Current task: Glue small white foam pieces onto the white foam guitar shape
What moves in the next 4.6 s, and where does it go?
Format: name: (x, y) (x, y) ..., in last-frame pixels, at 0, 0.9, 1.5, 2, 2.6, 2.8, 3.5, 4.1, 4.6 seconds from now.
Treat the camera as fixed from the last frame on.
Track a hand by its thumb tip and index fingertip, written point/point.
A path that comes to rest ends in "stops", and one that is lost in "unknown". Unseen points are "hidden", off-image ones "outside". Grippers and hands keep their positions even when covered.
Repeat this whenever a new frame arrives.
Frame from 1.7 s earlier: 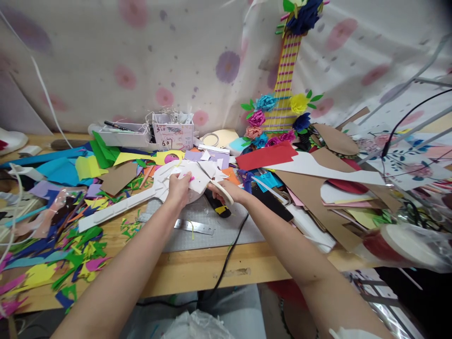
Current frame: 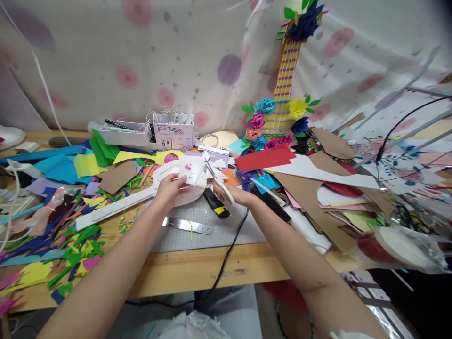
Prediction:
white-handled scissors: (218, 181) (217, 184) (221, 188) (223, 186) (219, 191) (218, 190) (221, 189) (225, 188) (215, 189)
small white foam piece: (192, 171) (198, 175) (204, 176) (210, 177) (197, 180) (198, 180) (205, 181) (197, 172) (198, 175)
left hand: (191, 178)/(187, 177) (199, 181)/(197, 179) (205, 182)/(204, 180) (212, 184)/(210, 183) (198, 179)/(196, 178) (200, 179)/(197, 179) (205, 182)/(204, 182) (195, 174)/(193, 173) (204, 175)/(199, 176)
right hand: (209, 185)/(216, 192) (207, 187)/(214, 197) (211, 187)/(219, 200) (215, 184)/(223, 198) (210, 197)/(218, 203) (208, 194)/(221, 204) (212, 191)/(225, 203) (218, 191)/(226, 200) (205, 193)/(213, 200)

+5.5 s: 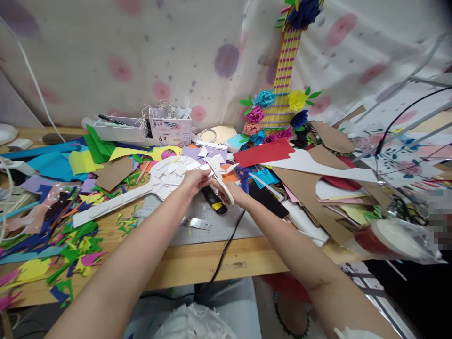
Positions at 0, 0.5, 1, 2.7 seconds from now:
small white foam piece: (209, 170) (212, 174) (188, 174) (199, 180)
left hand: (212, 172)/(208, 170) (212, 172)/(209, 170) (187, 172)/(188, 174) (200, 178)/(200, 183)

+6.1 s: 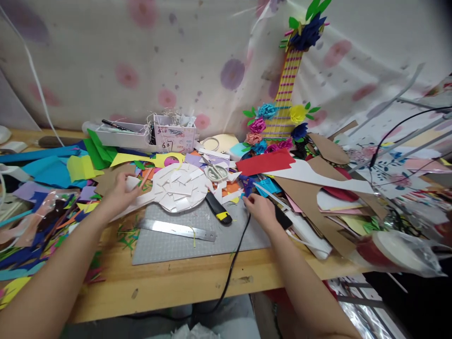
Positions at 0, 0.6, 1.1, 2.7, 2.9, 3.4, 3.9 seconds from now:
white foam guitar shape: (157, 193) (155, 191) (173, 171) (187, 175) stops
small white foam piece: (132, 183) (131, 190) hidden (209, 180) (179, 187) (134, 203) (136, 205)
blue hot glue gun: (248, 185) (255, 182) hidden (257, 173) (242, 171) (208, 176) (210, 177)
left hand: (141, 191)/(133, 177) (139, 200)/(131, 178) (166, 183)/(156, 162) (215, 185)/(212, 180) (183, 190)/(181, 183) (139, 208)/(139, 199) (144, 212)/(142, 207)
right hand: (243, 197)/(246, 204) (249, 184)/(250, 186) unknown

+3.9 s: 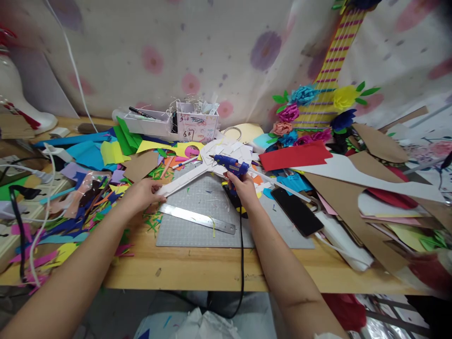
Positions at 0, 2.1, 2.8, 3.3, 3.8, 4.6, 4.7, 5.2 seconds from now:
small white foam piece: (158, 191) hidden hidden hidden (154, 176) (175, 181) (177, 182) (198, 185)
blue hot glue gun: (233, 168) (256, 166) (271, 182) (279, 187) (273, 182) stops
left hand: (165, 198)/(163, 193) (168, 196)/(167, 183) (169, 195)/(168, 177) (167, 194)/(163, 179) (167, 181)/(161, 177) (183, 182)/(181, 180) (185, 182)/(183, 182) (198, 185)/(197, 184)
right hand: (227, 171)/(227, 175) (248, 171)/(249, 174) (264, 187)/(265, 188) (272, 191)/(271, 191) (266, 186)/(270, 182) (235, 204)/(238, 199) (230, 201)/(235, 193) (227, 209)/(223, 198)

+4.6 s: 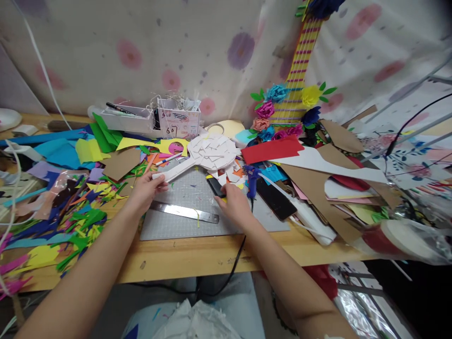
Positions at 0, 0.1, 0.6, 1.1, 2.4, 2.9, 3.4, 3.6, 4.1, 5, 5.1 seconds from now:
small white foam piece: (158, 176) (160, 177) (181, 178) (184, 189) (146, 181) (148, 187) (147, 185) hidden hidden (189, 175) (188, 175)
blue hot glue gun: (252, 175) (252, 175) (252, 175) (252, 175) (252, 175) (252, 175) (252, 175) (252, 175) (252, 175) (264, 168) (263, 164)
black and yellow utility knife: (216, 188) (215, 186) (211, 193) (201, 190) (210, 187) (211, 189) (212, 190) (212, 191) (215, 188) (223, 190) (223, 190)
left hand: (166, 176)/(164, 175) (168, 177)/(167, 176) (181, 178)/(179, 177) (188, 185)/(183, 183) (151, 181)/(147, 176) (152, 187)/(148, 185) (148, 182)/(145, 182) (144, 176)/(143, 181) (156, 192)/(153, 181) (187, 170)/(189, 170) (185, 170)/(188, 170)
right hand: (218, 196)/(222, 191) (214, 194)/(218, 186) (210, 200)/(206, 190) (200, 195)/(202, 189) (206, 192)/(210, 183) (208, 194)/(210, 185) (209, 196)/(212, 189) (210, 196)/(213, 189) (213, 192)/(218, 185) (258, 169)/(257, 172) (259, 167)/(255, 167)

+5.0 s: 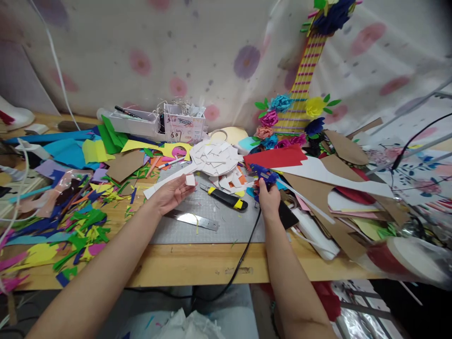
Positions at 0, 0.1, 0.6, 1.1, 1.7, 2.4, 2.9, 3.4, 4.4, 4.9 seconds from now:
small white foam piece: (190, 180) (189, 180) (188, 182) (190, 185) (188, 181) (161, 174) (150, 189) (150, 192) stops
blue hot glue gun: (266, 176) (264, 172) (220, 183) (223, 180) (224, 185) (254, 180) stops
left hand: (188, 175)/(191, 175) (186, 175)/(190, 175) (186, 177)/(191, 176) (187, 179)/(192, 179) (186, 177)/(189, 176) (171, 183)/(161, 169) (157, 191)/(148, 173) (158, 195)/(150, 176) (135, 195)/(141, 177) (136, 198)/(144, 181)
right hand: (260, 177)/(259, 180) (260, 175)/(257, 175) (215, 188)/(220, 197) (217, 185)/(221, 192) (220, 191)/(222, 194) (251, 183)/(257, 184) (250, 197)/(262, 198) (213, 200)/(217, 204) (155, 195)/(151, 191) (157, 195)/(150, 194)

